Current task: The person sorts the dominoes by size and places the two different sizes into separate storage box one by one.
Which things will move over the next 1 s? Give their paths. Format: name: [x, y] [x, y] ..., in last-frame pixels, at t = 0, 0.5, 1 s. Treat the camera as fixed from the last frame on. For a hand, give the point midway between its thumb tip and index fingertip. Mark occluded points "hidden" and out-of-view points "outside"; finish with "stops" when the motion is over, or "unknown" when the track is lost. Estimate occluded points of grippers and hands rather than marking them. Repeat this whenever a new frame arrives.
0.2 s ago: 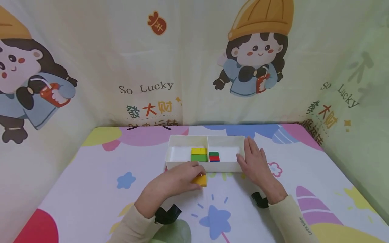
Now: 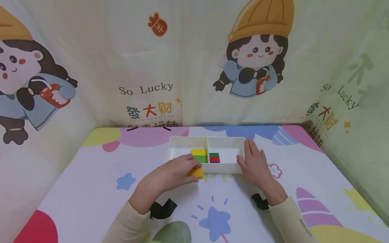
orange-yellow domino: [196, 173] [187, 153] [188, 153]
left hand: [198, 178] [188, 158] [186, 155]

